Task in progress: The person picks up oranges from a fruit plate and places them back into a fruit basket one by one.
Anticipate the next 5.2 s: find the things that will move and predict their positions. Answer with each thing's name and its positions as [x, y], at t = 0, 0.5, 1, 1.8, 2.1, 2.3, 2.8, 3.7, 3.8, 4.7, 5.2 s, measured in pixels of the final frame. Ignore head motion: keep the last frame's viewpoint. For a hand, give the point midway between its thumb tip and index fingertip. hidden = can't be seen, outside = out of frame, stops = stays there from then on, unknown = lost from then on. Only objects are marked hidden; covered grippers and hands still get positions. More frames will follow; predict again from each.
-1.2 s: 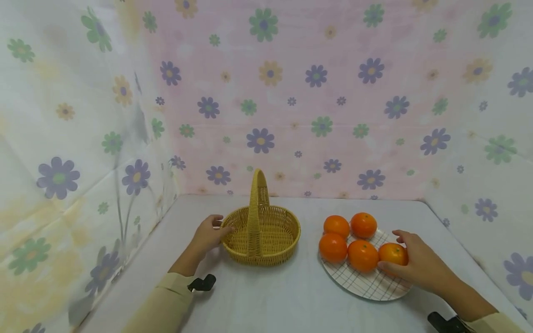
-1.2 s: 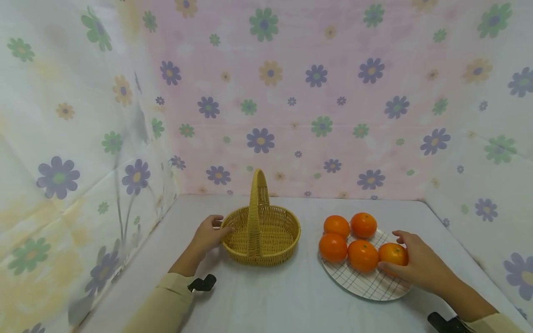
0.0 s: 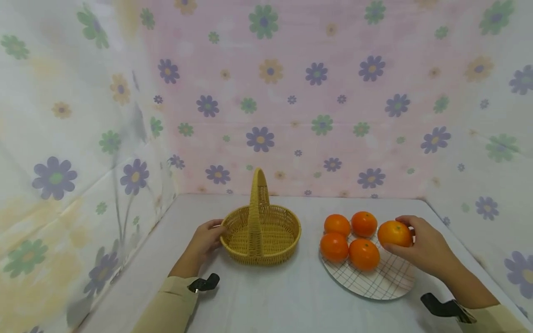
orange: [394, 236] [378, 221] [354, 207] [316, 202] [307, 207] [302, 211] [284, 227] [274, 236] [274, 237] [273, 241] [273, 241]
right hand: [384, 234] [367, 218] [345, 204] [307, 198] [298, 204] [293, 208] [275, 225] [265, 237] [265, 238] [265, 242] [265, 242]

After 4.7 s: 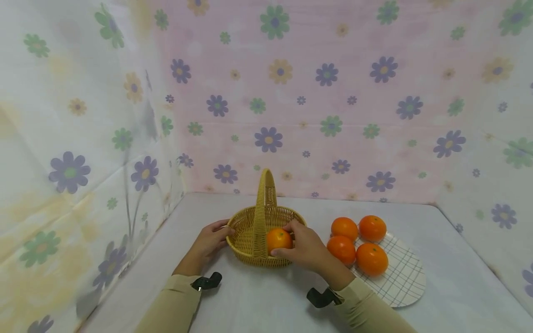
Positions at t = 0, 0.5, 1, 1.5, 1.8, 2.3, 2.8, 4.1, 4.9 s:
right hand: [271, 243] [271, 243] [271, 243] [272, 242] [272, 242] [272, 241] [281, 233] [332, 207] [348, 208]

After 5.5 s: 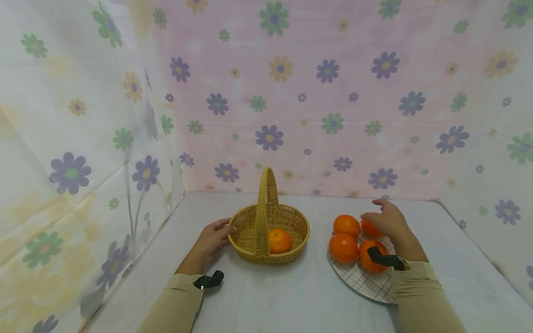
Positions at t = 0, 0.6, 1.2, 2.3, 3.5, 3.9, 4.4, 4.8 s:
orange: [373, 228] [374, 225] [374, 223] [369, 206] [359, 199] [353, 200] [343, 203] [337, 205]
right hand: [362, 209] [366, 218] [367, 217] [361, 199] [350, 193] [344, 194] [334, 197] [328, 200]

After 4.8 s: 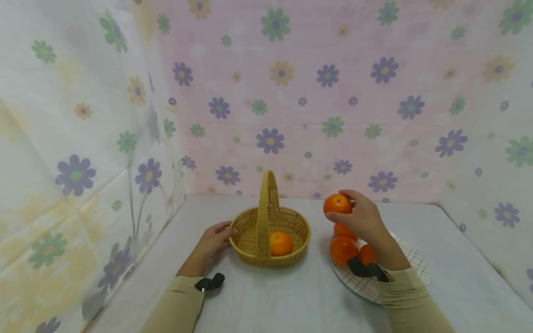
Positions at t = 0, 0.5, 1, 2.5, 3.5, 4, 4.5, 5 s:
orange: [337, 207] [328, 212] [324, 214] [307, 224] [297, 230] [293, 233] [290, 236] [290, 237]
right hand: [328, 202] [319, 207] [314, 210] [296, 220] [287, 227] [283, 230] [281, 234] [281, 234]

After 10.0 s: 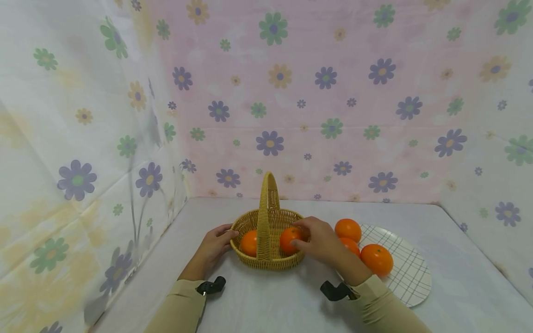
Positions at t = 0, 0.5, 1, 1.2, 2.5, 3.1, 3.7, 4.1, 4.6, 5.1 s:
orange: [348, 231] [348, 231] [348, 231] [348, 231] [351, 230] [351, 230] [352, 229] [350, 225] [346, 223] [343, 222]
right hand: [287, 233] [296, 232] [311, 227] [317, 225] [339, 228] [343, 231] [346, 229] [343, 224] [339, 221] [335, 219]

